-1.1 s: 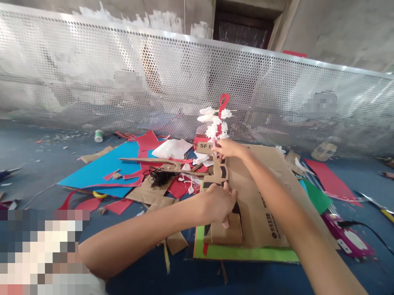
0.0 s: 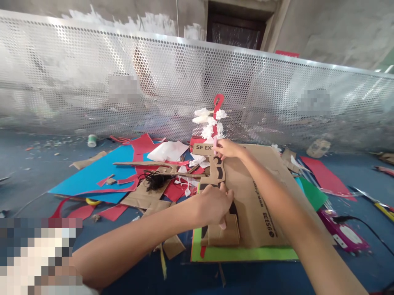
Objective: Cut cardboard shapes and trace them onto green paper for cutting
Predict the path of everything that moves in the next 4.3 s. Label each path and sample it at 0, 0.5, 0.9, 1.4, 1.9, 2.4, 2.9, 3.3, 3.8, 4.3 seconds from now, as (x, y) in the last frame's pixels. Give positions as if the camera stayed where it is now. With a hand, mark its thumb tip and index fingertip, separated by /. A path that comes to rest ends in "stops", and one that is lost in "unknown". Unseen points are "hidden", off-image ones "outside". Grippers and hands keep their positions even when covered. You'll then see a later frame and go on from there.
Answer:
pink pen: (215, 146) (218, 147) (217, 146) (217, 146) (224, 147) (224, 149) (221, 159) (222, 160) (223, 160) (229, 148)
left hand: (224, 229)/(228, 195) (223, 229)/(228, 198) (224, 230)/(225, 195) (225, 229)/(229, 184) (225, 230)/(230, 184) (224, 229)/(230, 183) (224, 229)/(230, 182) (226, 210)/(230, 179) (221, 202)/(224, 172) (222, 203)/(222, 175)
right hand: (211, 149)/(215, 152) (216, 149)/(218, 152) (215, 149)/(216, 153) (215, 149)/(217, 154) (220, 148)/(222, 155) (221, 151)/(220, 154) (221, 161)/(215, 160) (221, 163)/(216, 161) (221, 163)/(216, 161) (225, 149)/(223, 152)

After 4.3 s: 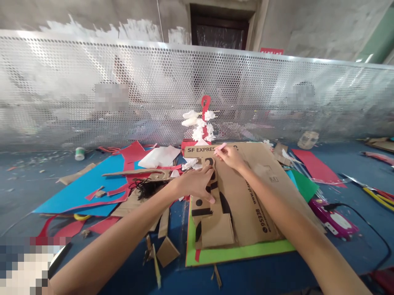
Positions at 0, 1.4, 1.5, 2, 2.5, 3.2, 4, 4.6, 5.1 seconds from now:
pink pen: (220, 148) (217, 150) (217, 150) (219, 154) (219, 159) (219, 164) (223, 178) (225, 183) (229, 201)
right hand: (216, 149)/(214, 153) (214, 151)/(215, 159) (214, 152)/(215, 159) (217, 154)/(217, 161) (216, 161)/(216, 165) (217, 166)/(218, 173) (221, 180)/(218, 185) (221, 185)/(221, 192) (225, 206)/(228, 214)

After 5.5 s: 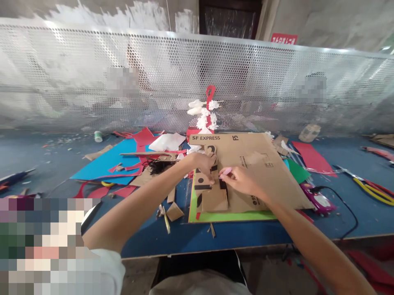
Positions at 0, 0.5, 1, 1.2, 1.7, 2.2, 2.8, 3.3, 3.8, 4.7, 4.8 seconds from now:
pink pen: (225, 172) (225, 175) (224, 175) (225, 176) (235, 165) (239, 162) (232, 172) (230, 174) (290, 150) (280, 136) (276, 128)
small cardboard template: (212, 184) (214, 185) (214, 185) (213, 185) (213, 186) (188, 183) (169, 185) (162, 188) stops
large SF Express cardboard sheet: (245, 169) (245, 169) (245, 169) (245, 169) (245, 169) (245, 169) (245, 169) (246, 170) (230, 164) (203, 130) (206, 140)
left hand: (216, 184)/(218, 160) (220, 186)/(220, 159) (221, 187)/(220, 159) (221, 187)/(219, 159) (218, 184)/(217, 157) (201, 167)/(200, 156) (178, 168)/(178, 154) (203, 163)/(202, 161) (194, 152)/(188, 153) (198, 162)/(186, 163) (203, 171)/(189, 172)
right hand: (222, 176)/(220, 179) (222, 178)/(222, 186) (221, 179)/(223, 188) (221, 178)/(224, 188) (229, 165)/(227, 171) (233, 161)/(229, 167) (224, 175)/(225, 180) (223, 180)/(224, 185) (280, 147)/(276, 143) (270, 131)/(280, 129) (265, 126)/(277, 123)

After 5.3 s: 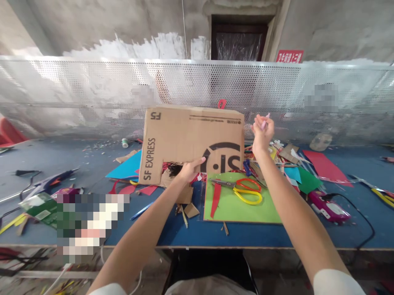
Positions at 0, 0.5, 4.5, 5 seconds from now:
large SF Express cardboard sheet: (194, 141) (182, 141) (176, 141) (180, 143)
yellow and orange scissors: (237, 188) (237, 188) (231, 172) (232, 174)
left hand: (205, 159)/(204, 158) (193, 152)/(194, 150) (194, 151)/(193, 147) (196, 151)/(196, 149)
right hand: (256, 122)/(259, 117) (228, 166)/(222, 171) (223, 168)/(224, 172) (224, 166)/(227, 175)

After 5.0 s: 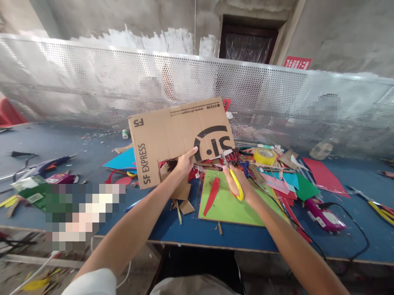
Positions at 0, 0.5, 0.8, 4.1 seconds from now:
large SF Express cardboard sheet: (182, 138) (184, 136) (185, 139) (190, 142)
left hand: (197, 148)/(196, 146) (200, 150)/(200, 148) (202, 150)/(202, 149) (203, 152)/(205, 151)

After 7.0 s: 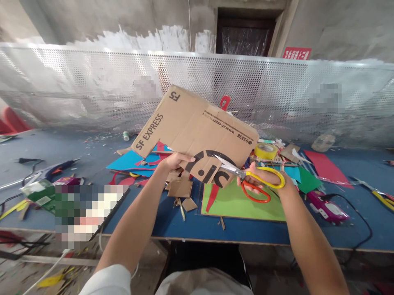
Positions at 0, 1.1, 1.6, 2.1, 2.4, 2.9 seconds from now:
large SF Express cardboard sheet: (200, 134) (206, 114) (203, 117) (197, 109) stops
yellow and orange scissors: hidden hidden (235, 170) (228, 170) stops
left hand: (195, 159)/(196, 156) (198, 143)/(197, 138) (194, 143)/(194, 139) (193, 142)/(192, 138) stops

